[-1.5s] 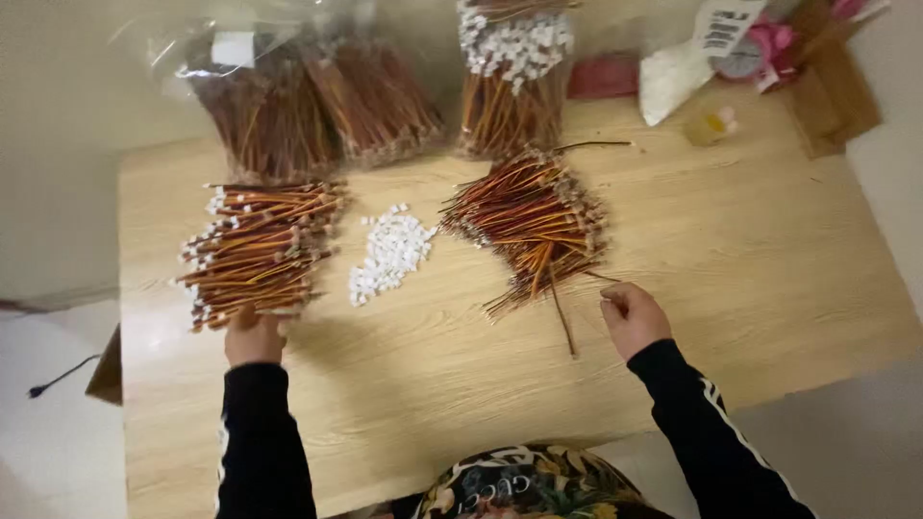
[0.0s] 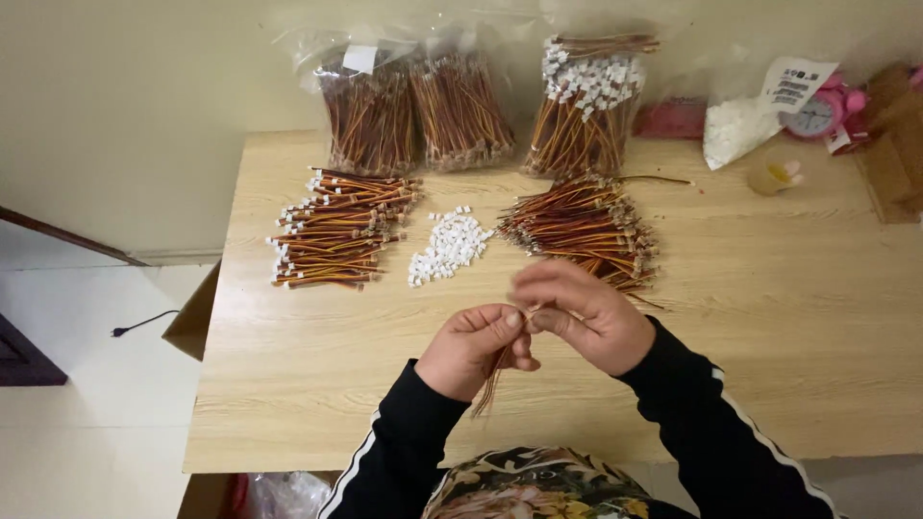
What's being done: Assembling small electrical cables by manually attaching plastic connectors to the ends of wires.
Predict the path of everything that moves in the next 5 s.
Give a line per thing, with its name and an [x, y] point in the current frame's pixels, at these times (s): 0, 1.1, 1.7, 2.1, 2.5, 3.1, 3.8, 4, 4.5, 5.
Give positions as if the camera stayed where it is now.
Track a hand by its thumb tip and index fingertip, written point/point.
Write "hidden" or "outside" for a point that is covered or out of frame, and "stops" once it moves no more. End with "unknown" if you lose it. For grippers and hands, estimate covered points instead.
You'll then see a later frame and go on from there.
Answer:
red, yellow and brown cable: [498, 368] [521, 309] [527, 307] [526, 309] [533, 312] [549, 301] [552, 369] [543, 380] [529, 391] [497, 357]
left hand: [521, 312]/[532, 326] [514, 315]/[526, 317] [530, 317]/[534, 302] [526, 307]/[536, 311] [525, 315]/[533, 325] [493, 334]/[496, 338] [511, 377]/[512, 377] [489, 385]/[492, 389] [487, 399]/[488, 403] [458, 356]/[464, 358]
right hand: [536, 307]/[511, 286] [530, 287]/[534, 298] [532, 295]/[539, 301] [529, 297]/[537, 301] [534, 296]/[544, 309] [607, 254]/[613, 268] [522, 371]/[526, 369] [514, 385]/[520, 385] [501, 395]/[504, 396] [473, 356]/[479, 360]

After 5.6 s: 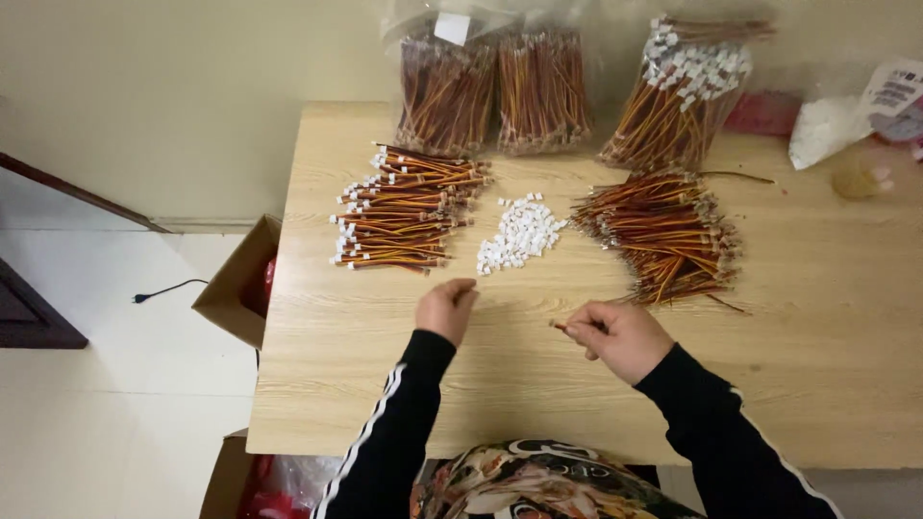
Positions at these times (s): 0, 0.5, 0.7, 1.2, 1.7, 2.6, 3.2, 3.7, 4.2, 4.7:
red, yellow and brown cable: [594, 334] [585, 311] [583, 312] [583, 303] [594, 307] [600, 308] [607, 312] [613, 311] [617, 312] [609, 309]
small white plastic connector: [480, 272] [479, 271] [482, 277] [526, 295] [542, 304] [547, 302] [554, 308] [559, 307] [561, 310] [553, 303]
left hand: [475, 297]/[474, 286] [479, 282]/[477, 276] [480, 286]/[475, 284] [517, 287]/[523, 279] [528, 296]/[539, 288] [533, 297]/[543, 288] [540, 305]/[551, 295] [544, 302]/[556, 292] [549, 306]/[557, 295] [544, 305]/[549, 293]
right hand: [572, 331]/[574, 336] [564, 306]/[565, 309] [562, 307]/[563, 312] [556, 305]/[560, 308] [571, 305]/[575, 316] [577, 308]/[583, 311] [583, 310]/[587, 318] [590, 308]/[596, 320] [592, 312]/[599, 322] [584, 305]/[591, 315]

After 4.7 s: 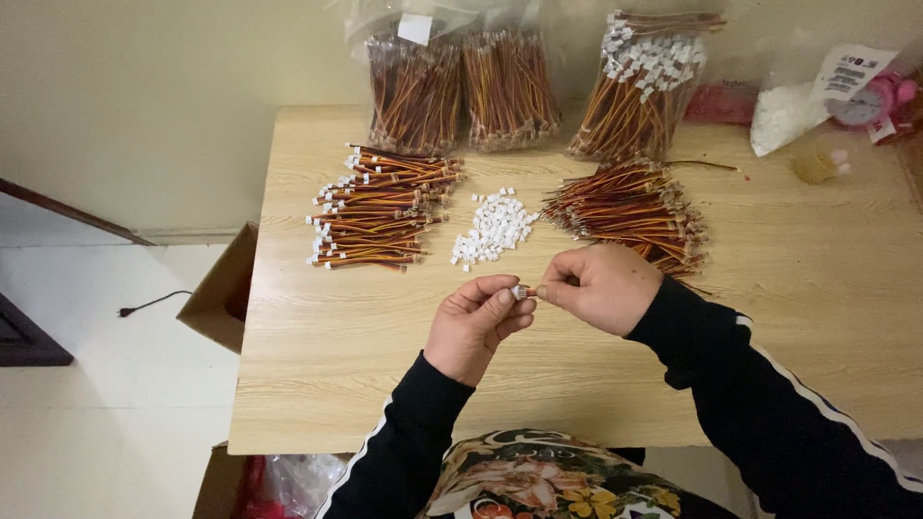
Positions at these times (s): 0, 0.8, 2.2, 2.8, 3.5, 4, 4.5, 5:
right hand: [545, 290]/[553, 300] [536, 291]/[543, 297] [530, 296]/[539, 298] [529, 300]/[535, 297] [536, 289]/[538, 298] [528, 290]/[529, 297] [528, 291]/[531, 286] [527, 287]/[531, 285]

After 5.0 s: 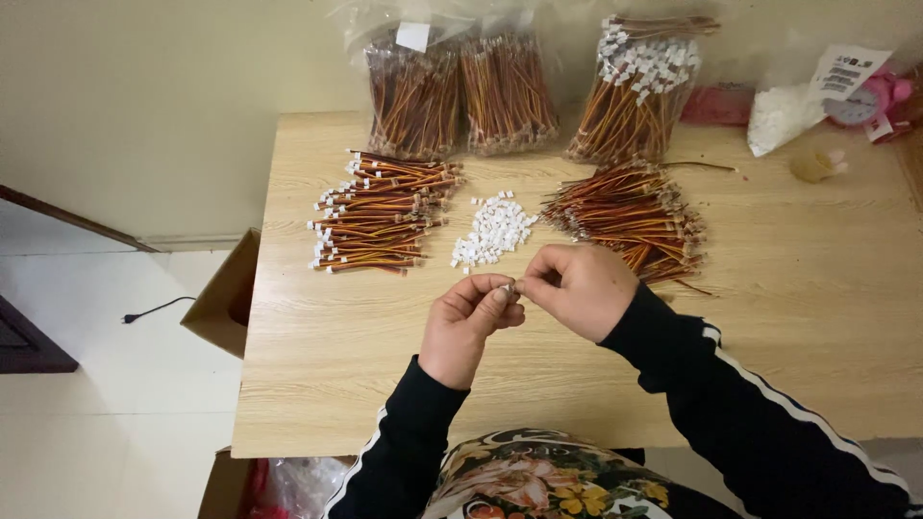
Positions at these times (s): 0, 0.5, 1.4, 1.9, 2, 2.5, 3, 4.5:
red, yellow and brown cable: [555, 291] [555, 292] [549, 295] [548, 296] [547, 297] [551, 324] [484, 341] [500, 336]
small white plastic connector: [509, 288] [507, 290] [499, 285] [499, 290] [500, 291] [494, 316] hidden hidden
left hand: [503, 290]/[509, 282] [502, 291]/[512, 284] [496, 284]/[502, 273] [495, 291]/[502, 282] [494, 293]/[502, 282] [490, 319]/[493, 316] [445, 331]/[440, 323] [598, 237]/[596, 218]
right hand: [524, 288]/[528, 286] [523, 287]/[529, 285] [519, 289]/[528, 297] [519, 294]/[526, 301] [517, 293]/[526, 299] [502, 312]/[513, 323] [701, 235]/[700, 231] [608, 230]/[612, 226]

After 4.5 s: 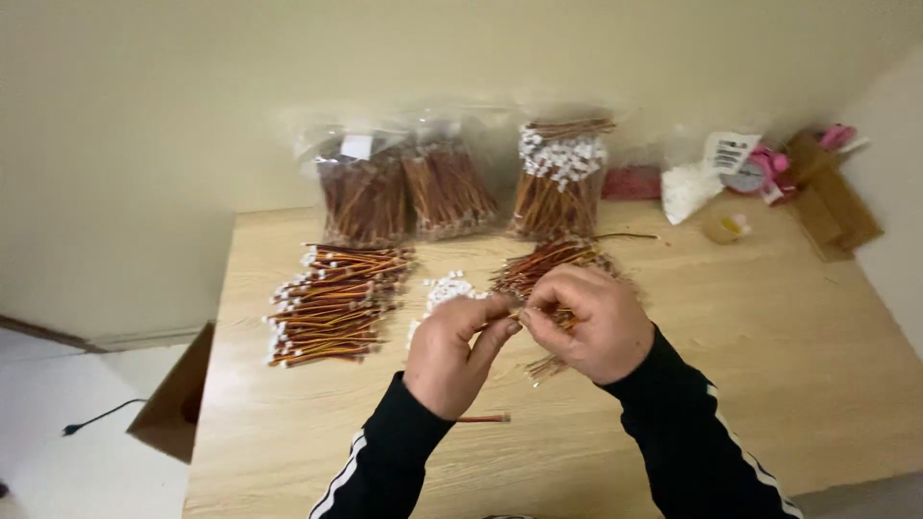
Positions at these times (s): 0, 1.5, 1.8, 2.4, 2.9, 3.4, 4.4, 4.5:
red, yellow and brown cable: [555, 314] [492, 365] [489, 387] [503, 364] [502, 355] [497, 364] stops
small white plastic connector: hidden hidden [419, 343] [425, 351] [435, 349] [455, 364] stops
left hand: [520, 321]/[517, 304] [453, 368]/[452, 373] [453, 392]/[453, 399] [426, 359]/[421, 350] [443, 353]/[434, 347] [446, 367]/[451, 353] stops
right hand: [527, 314]/[530, 311] [464, 365]/[468, 366] [464, 396]/[464, 394] [482, 365]/[483, 367] [482, 355]/[483, 357] [472, 366]/[479, 369] stops

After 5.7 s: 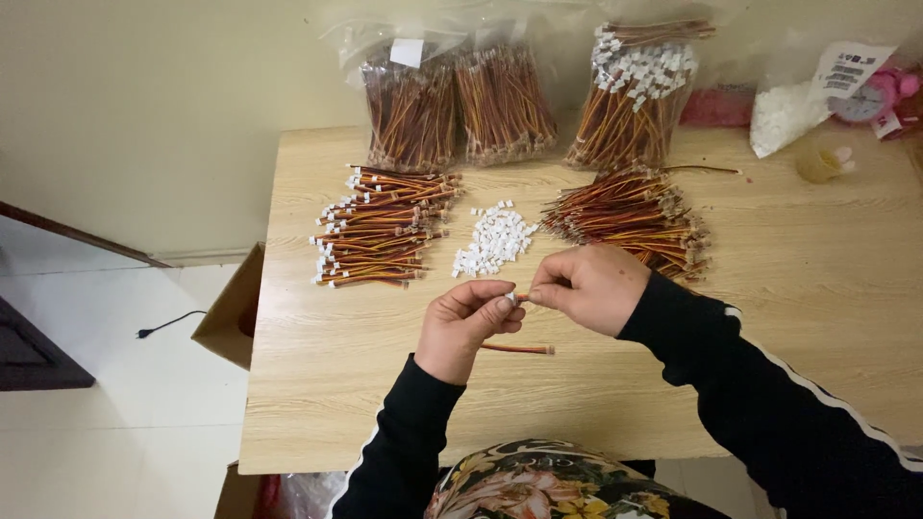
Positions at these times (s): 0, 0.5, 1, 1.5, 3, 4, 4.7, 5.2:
red, yellow and brown cable: [560, 297] [558, 296] [555, 296] [555, 292] [502, 335] [509, 340] stops
red, yellow and brown cable: hidden hidden hidden hidden hidden [635, 232] [661, 194] [582, 269]
left hand: [508, 302]/[510, 287] [508, 301]/[509, 285] [507, 299]/[508, 285] [506, 295]/[508, 280] [452, 336]/[448, 334] [462, 334]/[459, 328] [578, 269]/[564, 219] [539, 287]/[547, 285]
right hand: [533, 297]/[542, 299] [531, 295]/[542, 296] [529, 297]/[535, 301] [528, 290]/[533, 293] [695, 242]/[695, 236] [672, 222]/[673, 227] [699, 200]/[690, 188] [625, 246]/[615, 235]

